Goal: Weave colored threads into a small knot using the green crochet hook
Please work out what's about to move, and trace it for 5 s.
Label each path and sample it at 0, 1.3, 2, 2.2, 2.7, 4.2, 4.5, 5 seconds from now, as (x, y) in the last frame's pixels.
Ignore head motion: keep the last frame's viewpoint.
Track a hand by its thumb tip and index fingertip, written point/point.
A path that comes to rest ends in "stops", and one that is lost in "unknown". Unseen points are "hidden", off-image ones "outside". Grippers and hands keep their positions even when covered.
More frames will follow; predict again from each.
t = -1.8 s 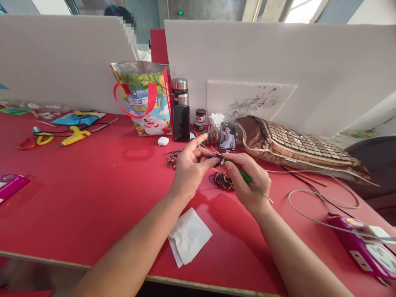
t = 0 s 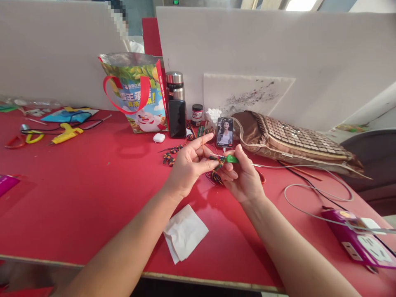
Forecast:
green crochet hook: (234, 159) (257, 162) (241, 173) (228, 177) (240, 179) (242, 159) (240, 159) (234, 162)
small knot of colored threads: (219, 162) (211, 162) (211, 159) (211, 160) (211, 157) (219, 157) stops
left hand: (223, 161)/(217, 136) (217, 164)/(217, 134) (215, 156)/(210, 140) (215, 155)/(210, 139) (211, 156)/(210, 126) (221, 155)/(217, 132) (222, 151)/(218, 135) (217, 154)/(215, 137)
right hand: (238, 144)/(223, 157) (249, 140)/(234, 158) (224, 163)/(216, 161) (211, 170)/(209, 157) (221, 164)/(216, 163) (242, 141)/(226, 149) (241, 143)/(224, 150) (235, 147)/(221, 150)

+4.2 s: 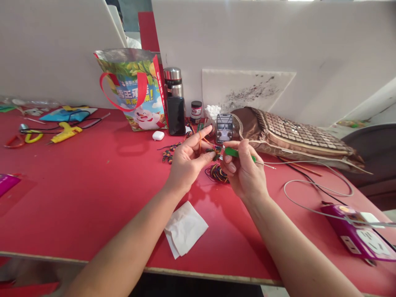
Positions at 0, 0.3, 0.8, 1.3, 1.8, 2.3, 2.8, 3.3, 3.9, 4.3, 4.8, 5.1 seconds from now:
green crochet hook: (240, 155) (238, 155) (232, 158) (236, 162) (236, 159) (240, 164) (230, 165) (232, 160) (232, 169) (236, 162) (236, 159) (233, 162)
left hand: (219, 152)/(215, 128) (220, 148)/(216, 131) (216, 150)/(214, 134) (215, 148)/(202, 124) (218, 152)/(207, 126) (215, 151)/(203, 125) (212, 149)/(199, 128) (210, 149)/(202, 126) (216, 149)/(203, 128) (216, 146)/(205, 122) (218, 146)/(207, 126) (221, 150)/(211, 125)
right hand: (240, 136)/(225, 145) (239, 138)/(223, 146) (233, 143)/(219, 146) (220, 156)/(216, 150) (241, 149)/(221, 150) (222, 152)/(216, 152) (216, 156)/(210, 154) (222, 150)/(217, 150) (216, 159)/(210, 155) (221, 150)/(214, 151) (222, 149)/(217, 151) (220, 153)/(215, 149)

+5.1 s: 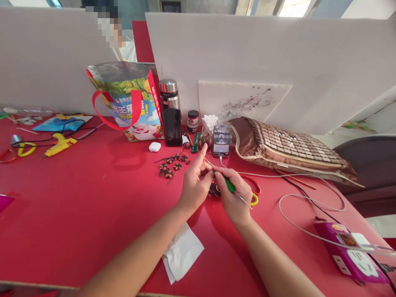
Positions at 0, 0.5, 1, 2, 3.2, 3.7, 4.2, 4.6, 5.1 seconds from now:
green crochet hook: (230, 185) (227, 187) (228, 186) (227, 182) (227, 182) (229, 182) (230, 182) (233, 182) (237, 182)
small knot of colored threads: (213, 173) (207, 175) (208, 176) (207, 173) (205, 172) stops
left hand: (218, 171)/(208, 143) (210, 170)/(199, 144) (210, 172)/(198, 144) (208, 171)/(198, 145) (205, 170)/(195, 143) (204, 169)/(192, 140) (204, 169)/(190, 140) (203, 169)/(187, 139) (203, 170)/(196, 140)
right hand: (217, 174)/(212, 170) (213, 179)/(210, 172) (214, 178)/(210, 174) (218, 176)/(215, 172) (220, 177)/(216, 174) (221, 177)/(217, 173) (222, 177)/(219, 173) (223, 177)/(221, 173) (227, 175)/(227, 174)

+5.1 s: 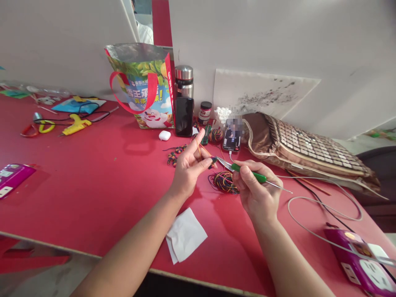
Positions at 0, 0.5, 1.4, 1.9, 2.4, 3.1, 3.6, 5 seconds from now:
green crochet hook: (251, 173) (251, 172) (242, 168) (241, 169) stops
small knot of colored threads: (213, 163) (215, 165) (221, 162) (219, 161) (216, 160) (214, 160) (213, 161) (217, 163)
right hand: (241, 165)/(240, 164) (244, 165)/(239, 165) (240, 160)/(233, 160) stops

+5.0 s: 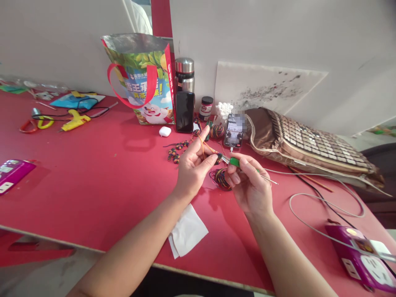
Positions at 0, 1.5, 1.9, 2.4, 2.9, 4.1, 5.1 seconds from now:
left hand: (219, 154)/(212, 125) (223, 161)/(211, 130) (224, 158)/(211, 131) (223, 159)/(212, 128) (227, 160)/(214, 126) (228, 160)/(213, 126) (233, 162)/(213, 128)
right hand: (238, 158)/(233, 155) (227, 160)/(222, 157) (234, 159)/(227, 154) (235, 157)/(226, 153) (241, 158)/(229, 154) (235, 162)/(227, 155) (234, 163)/(226, 156)

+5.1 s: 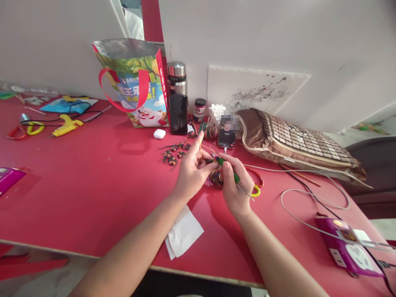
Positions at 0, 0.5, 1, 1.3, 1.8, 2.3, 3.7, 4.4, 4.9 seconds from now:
green crochet hook: (233, 173) (231, 166) (244, 169) (248, 169) (251, 170) (245, 173) (238, 186) (241, 185) (251, 169)
small knot of colored threads: (217, 162) (219, 165) (224, 175) (220, 175) (216, 172) (216, 167) (214, 161) (211, 162) (210, 165)
left hand: (224, 163)/(205, 130) (220, 165)/(211, 136) (224, 178)/(220, 143) (221, 177)/(219, 143) (216, 174)/(216, 142) (220, 165)/(213, 142) (212, 161)/(214, 135) (207, 163)/(215, 136) (209, 167)/(224, 142)
right hand: (225, 163)/(218, 156) (241, 151)/(222, 158) (250, 146)/(234, 169) (257, 145)/(236, 167) (257, 146)/(234, 167) (249, 157)/(225, 165) (222, 171)/(215, 167) (225, 170)/(217, 169) (240, 157)/(233, 164)

